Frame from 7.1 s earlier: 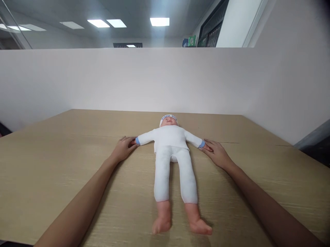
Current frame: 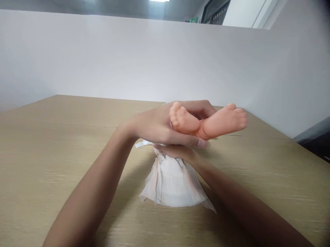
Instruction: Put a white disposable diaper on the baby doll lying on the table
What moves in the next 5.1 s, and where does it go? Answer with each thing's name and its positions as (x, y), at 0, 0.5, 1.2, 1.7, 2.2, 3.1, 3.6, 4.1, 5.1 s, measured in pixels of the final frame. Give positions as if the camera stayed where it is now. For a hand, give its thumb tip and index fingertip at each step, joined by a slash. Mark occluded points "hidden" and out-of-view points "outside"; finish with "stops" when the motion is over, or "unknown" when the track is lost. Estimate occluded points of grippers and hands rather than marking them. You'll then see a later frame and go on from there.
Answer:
baby doll in white outfit: (188, 122) (181, 128) (173, 134) stops
white disposable diaper: hidden (175, 175) (175, 175) (175, 175) (176, 164) (170, 141) (170, 145) (171, 149) (173, 153)

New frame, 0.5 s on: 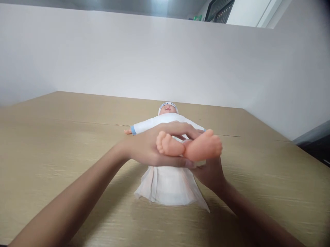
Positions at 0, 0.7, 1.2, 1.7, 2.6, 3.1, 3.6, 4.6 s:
baby doll in white outfit: (177, 127) (170, 133) stops
white disposable diaper: (170, 177) (170, 177) (170, 177) (172, 163) (167, 140) (167, 144) (167, 148) (169, 152)

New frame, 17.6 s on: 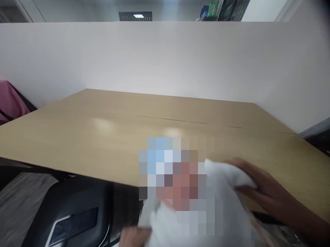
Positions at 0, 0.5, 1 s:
baby doll in white outfit: (211, 230) outside outside
white disposable diaper: (176, 136) (176, 136) outside
right hand: (230, 185)/(220, 166) (206, 236)/(197, 225) (203, 245)/outside

